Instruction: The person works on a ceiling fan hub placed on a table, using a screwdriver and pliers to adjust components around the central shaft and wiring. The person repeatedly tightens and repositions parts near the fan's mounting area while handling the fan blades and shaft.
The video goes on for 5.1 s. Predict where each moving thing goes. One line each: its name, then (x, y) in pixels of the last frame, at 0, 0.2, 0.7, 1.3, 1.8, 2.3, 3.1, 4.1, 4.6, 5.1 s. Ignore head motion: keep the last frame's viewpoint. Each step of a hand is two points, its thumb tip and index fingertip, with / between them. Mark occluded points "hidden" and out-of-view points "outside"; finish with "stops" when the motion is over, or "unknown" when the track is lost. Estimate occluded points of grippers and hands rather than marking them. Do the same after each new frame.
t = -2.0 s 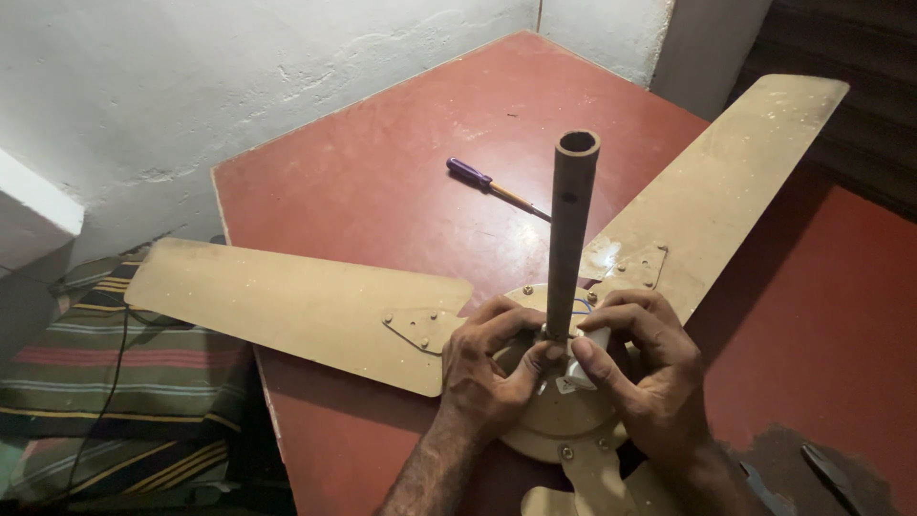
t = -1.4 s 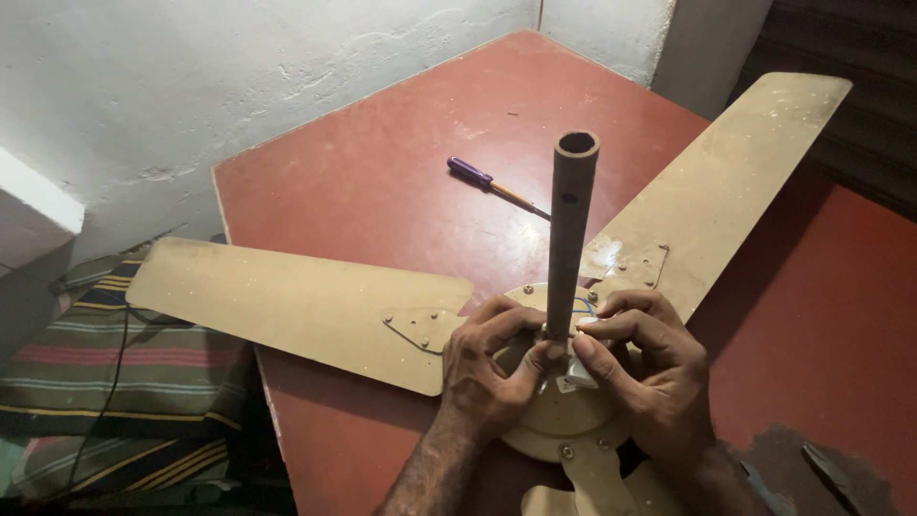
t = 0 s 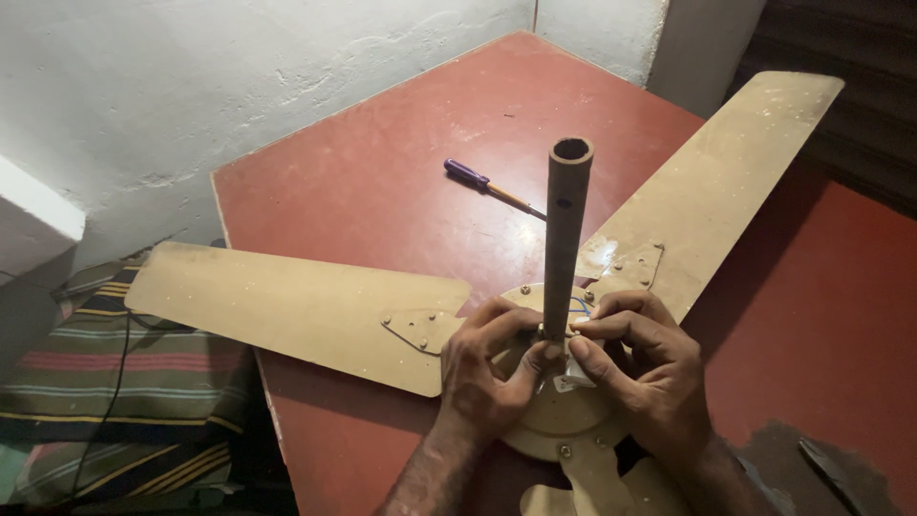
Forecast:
right hand: (581, 348)/(578, 336) (579, 349)/(576, 333) (581, 342)/(577, 327) (577, 345)/(579, 316) (578, 343)/(578, 330) (574, 348)/(575, 325) (574, 347)/(573, 332) (574, 345)/(574, 331) (571, 353)/(579, 321) (602, 340)/(587, 324)

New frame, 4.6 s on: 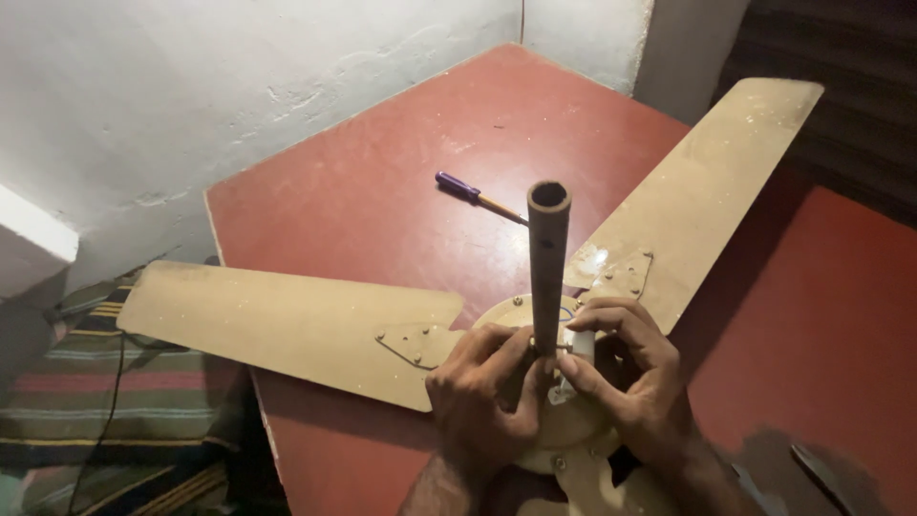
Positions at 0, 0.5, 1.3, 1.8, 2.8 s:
right hand: (567, 364)/(574, 332) (597, 351)/(582, 335) (579, 342)/(579, 334) (586, 344)/(589, 335) (581, 370)/(584, 347)

